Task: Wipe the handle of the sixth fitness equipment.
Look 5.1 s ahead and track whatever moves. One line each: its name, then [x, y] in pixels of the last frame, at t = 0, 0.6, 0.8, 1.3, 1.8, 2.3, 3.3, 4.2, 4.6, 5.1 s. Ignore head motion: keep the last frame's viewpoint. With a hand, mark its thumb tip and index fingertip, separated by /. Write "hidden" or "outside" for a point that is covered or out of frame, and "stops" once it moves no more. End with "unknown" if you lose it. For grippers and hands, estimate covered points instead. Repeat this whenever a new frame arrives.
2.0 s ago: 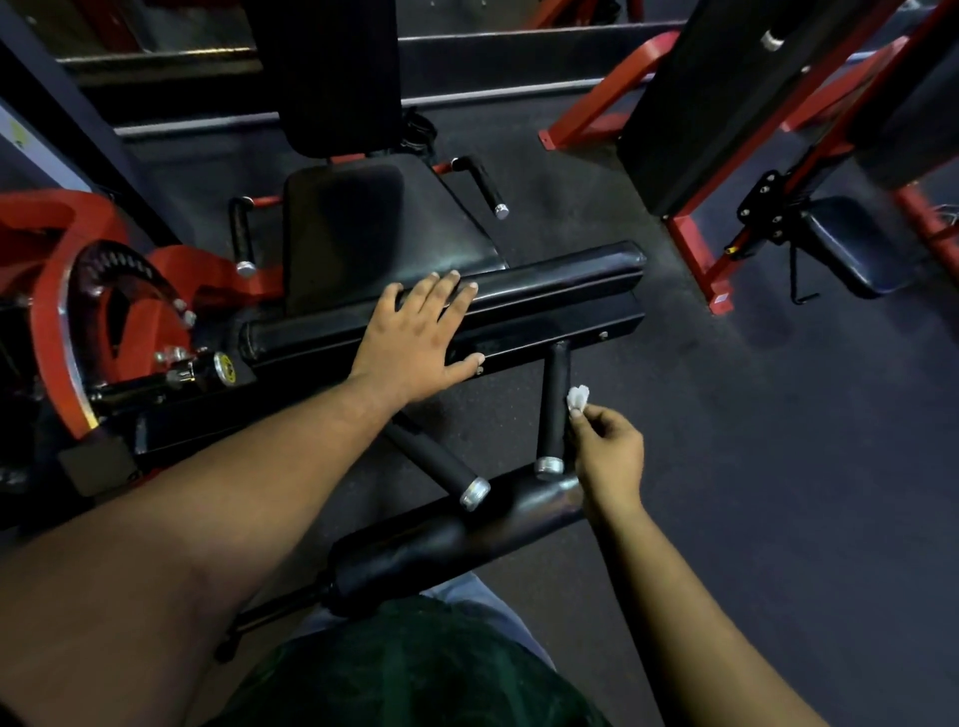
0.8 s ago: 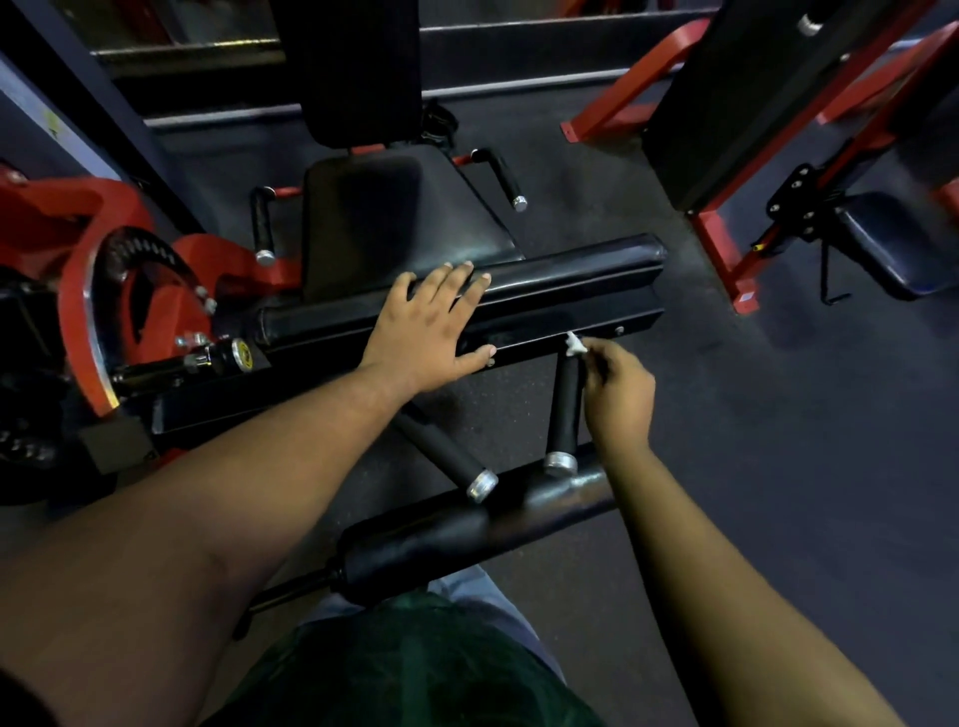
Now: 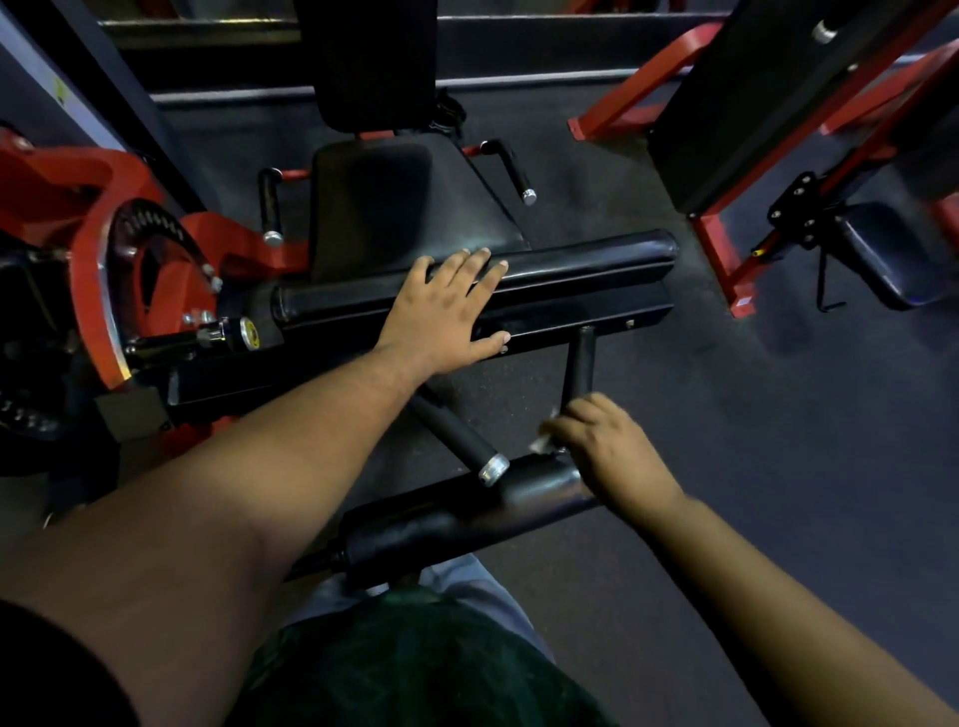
small crumpled white wipe: [544, 441] [560, 435] [443, 420] [394, 392] [418, 415] [446, 436] [435, 452] [378, 384] [448, 410] [477, 431]
left hand: [502, 330]/[490, 259] [402, 347]/[403, 286] [333, 374]/[308, 299] [339, 375]/[314, 289] stops
right hand: [562, 450]/[545, 432] [593, 460]/[572, 436] [478, 437]/[457, 414] [421, 402]/[403, 381] [449, 431]/[422, 396] [471, 455]/[445, 418] [451, 454]/[442, 442] [406, 393]/[387, 377] [463, 416]/[456, 415] [499, 444]/[492, 447]

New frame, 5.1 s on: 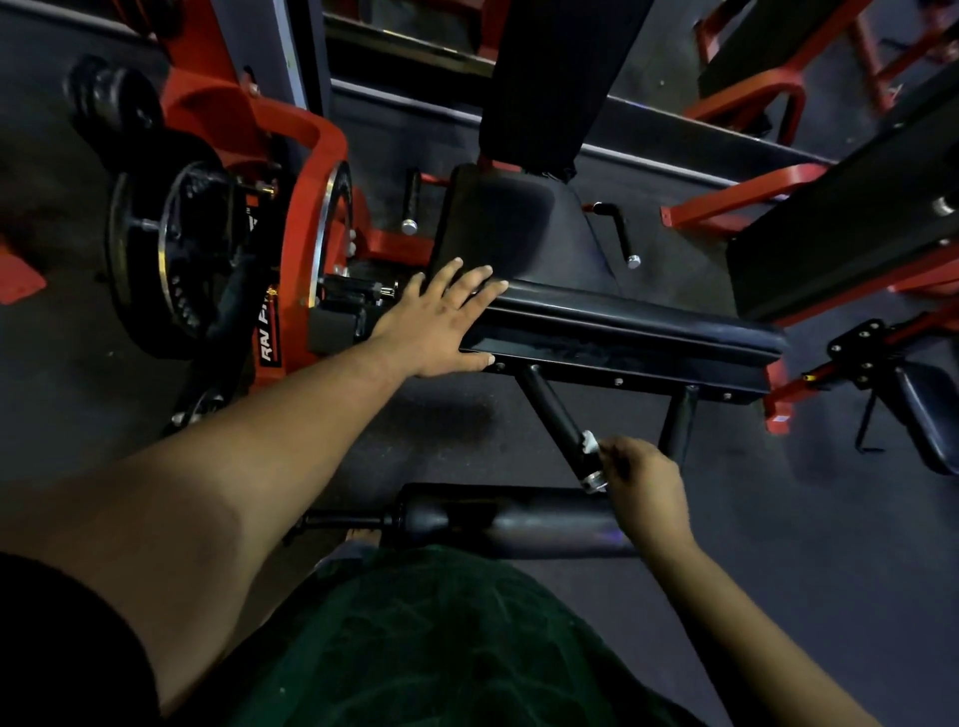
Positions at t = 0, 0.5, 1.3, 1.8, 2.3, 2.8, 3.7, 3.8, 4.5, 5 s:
small crumpled white wipe: [589, 442] [557, 430] [577, 411] [593, 447] [648, 513] [729, 587] [780, 483] [781, 468] [735, 338] [668, 298]
left hand: [491, 359]/[497, 278] [491, 359]/[496, 278] [492, 359]/[498, 279] [496, 357]/[504, 276] [703, 548]/[699, 475] [768, 650]/[751, 584] [846, 504]/[820, 459] [854, 488]/[825, 445] [819, 339]/[782, 312] [706, 267]/[669, 256]
right hand: [606, 459]/[598, 460] [564, 455]/[553, 438] [581, 421]/[575, 407] [619, 493]/[596, 467] [717, 597]/[709, 596] [827, 682]/[827, 676] [897, 512]/[892, 508] [900, 493]/[898, 491] [848, 336]/[849, 336] [751, 264]/[751, 265]

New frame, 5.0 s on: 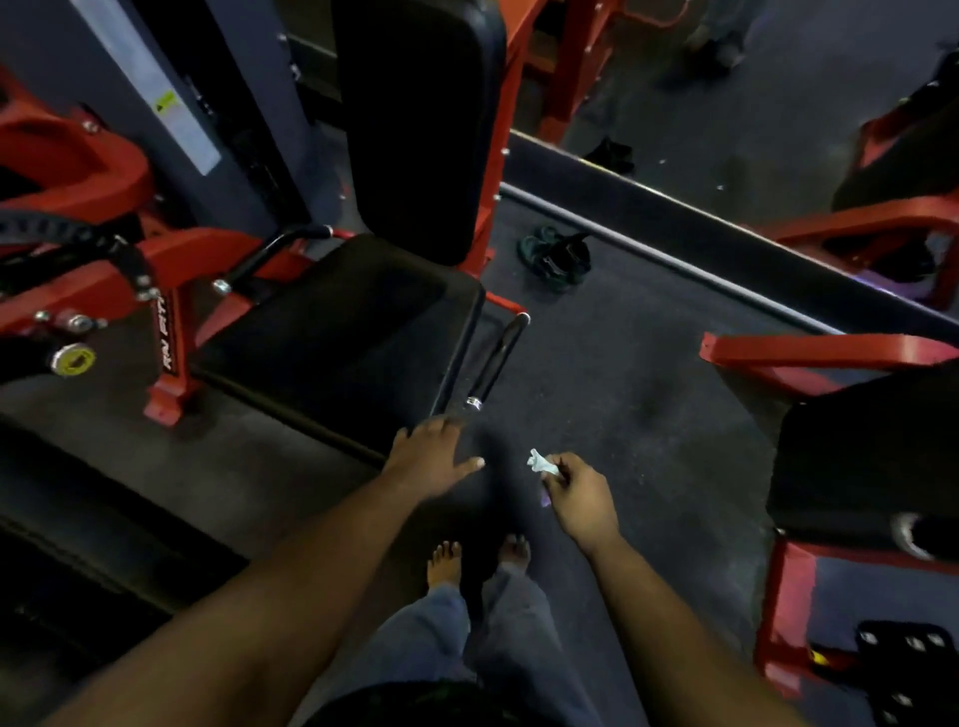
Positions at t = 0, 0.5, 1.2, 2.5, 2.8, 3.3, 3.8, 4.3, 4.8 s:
small crumpled white wipe: [542, 465] [499, 418] [494, 401] [494, 401] [498, 403] [507, 407] [517, 413] [501, 372] [504, 342]
left hand: [481, 459]/[459, 420] [471, 397]/[451, 369] [509, 400]/[497, 373] [490, 427]/[473, 412] [489, 430]/[469, 411] [514, 439]/[493, 415] [528, 441]/[503, 413] [488, 387]/[480, 368] [472, 360]/[467, 332]
right hand: [554, 481]/[542, 484] [531, 381]/[521, 372] [531, 396]/[525, 392] [495, 425]/[487, 413] unknown

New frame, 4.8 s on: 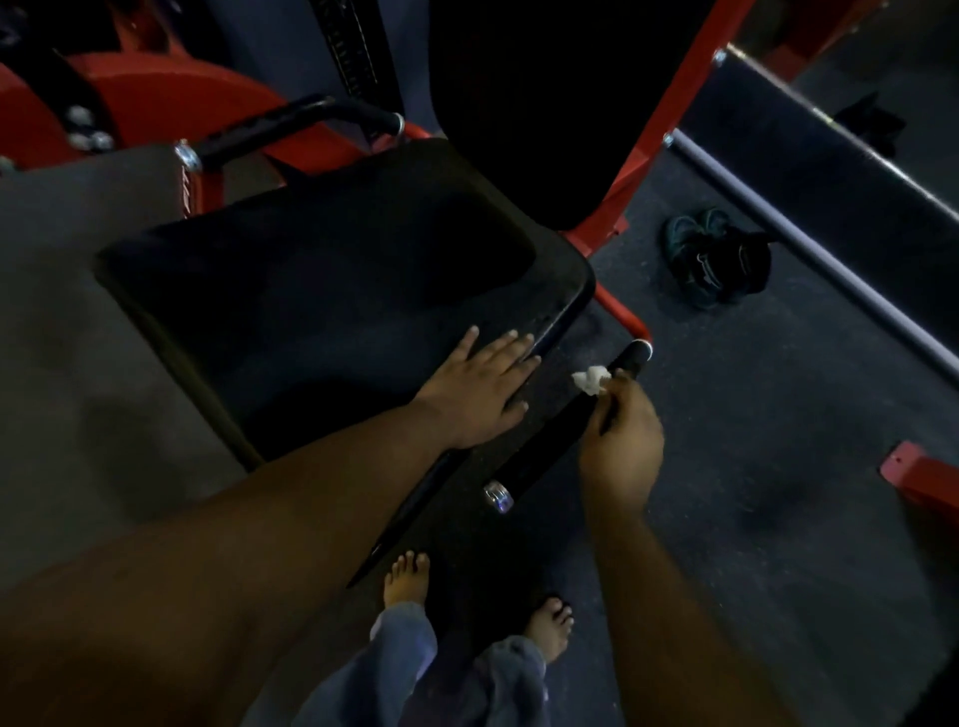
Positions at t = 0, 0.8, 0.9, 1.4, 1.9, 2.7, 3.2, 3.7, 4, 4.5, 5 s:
small crumpled white wipe: [592, 379] [582, 396] [613, 364] [568, 399] [567, 394] [537, 423] [537, 423] [537, 423] [536, 428] [534, 443] [573, 490]
left hand: [525, 402]/[534, 349] [531, 408]/[537, 334] [529, 408]/[536, 334] [531, 410]/[537, 334] [532, 409]/[536, 335] [529, 405]/[532, 347] [501, 511]/[452, 452] [521, 499]/[510, 448] [518, 483]/[510, 442] [518, 488]/[508, 444] [541, 532]/[534, 474]
right hand: [614, 399]/[601, 386] [614, 430]/[604, 392] [642, 390]/[630, 363] [604, 415]/[588, 385] [576, 438]/[562, 411] [623, 413]/[620, 409] [586, 519]/[589, 491] [552, 467]/[554, 456] [530, 460]/[522, 435] [540, 450]/[540, 449] [577, 498]/[584, 473]

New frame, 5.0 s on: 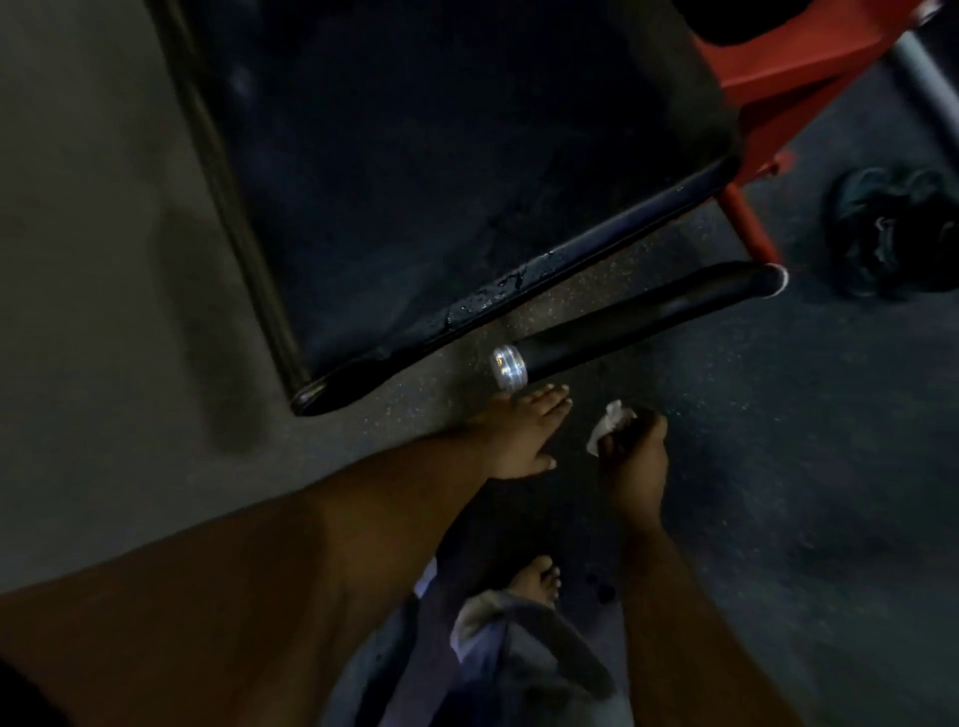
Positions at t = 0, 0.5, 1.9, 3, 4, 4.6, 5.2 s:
small crumpled white wipe: [608, 426] [600, 323] [659, 283] [757, 249] hidden hidden hidden
left hand: [554, 459]/[568, 395] [492, 370]/[488, 373] [527, 313]/[555, 213] [520, 318]/[553, 217] [521, 318]/[552, 215] [517, 326]/[550, 217] [524, 316]/[552, 213]
right hand: [611, 435]/[629, 411] [605, 361]/[601, 315] [680, 319]/[659, 278] [777, 271]/[749, 247] [735, 245]/[705, 252] [522, 327]/[500, 315] unknown

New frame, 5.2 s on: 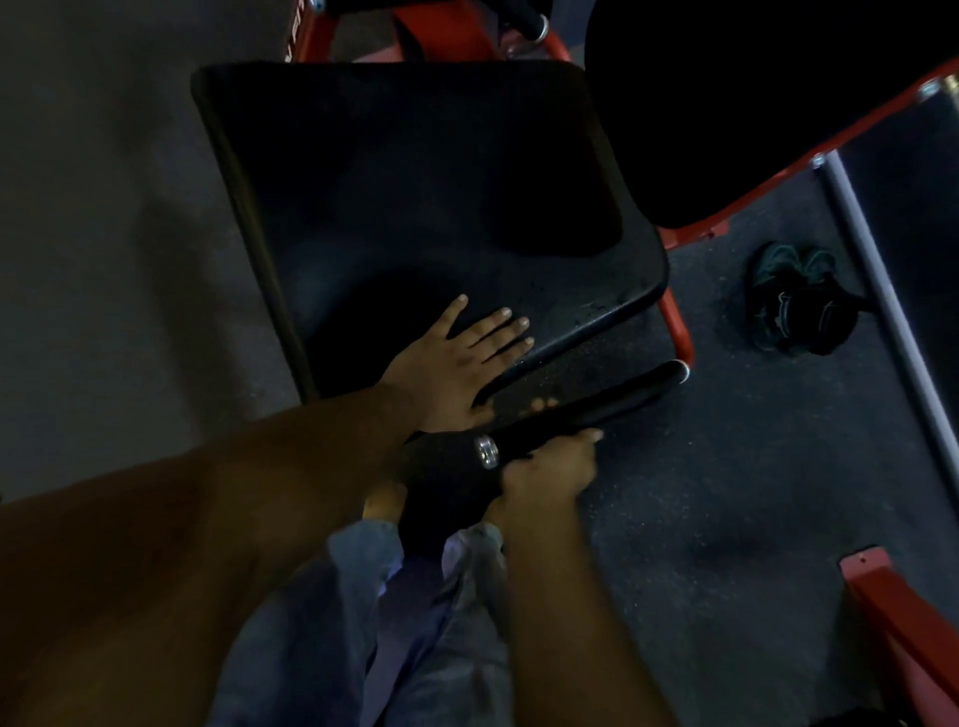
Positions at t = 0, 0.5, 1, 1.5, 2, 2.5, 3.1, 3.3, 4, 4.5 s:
small crumpled white wipe: hidden hidden hidden [489, 178] [459, 13] outside outside outside outside outside
left hand: [499, 407]/[526, 333] [498, 407]/[525, 333] [494, 394]/[520, 326] [393, 195]/[387, 133] [401, 104]/[388, 45] [406, 101]/[389, 44] [405, 102]/[390, 46] [406, 106]/[391, 49] [406, 113]/[391, 57] [407, 110]/[392, 62]

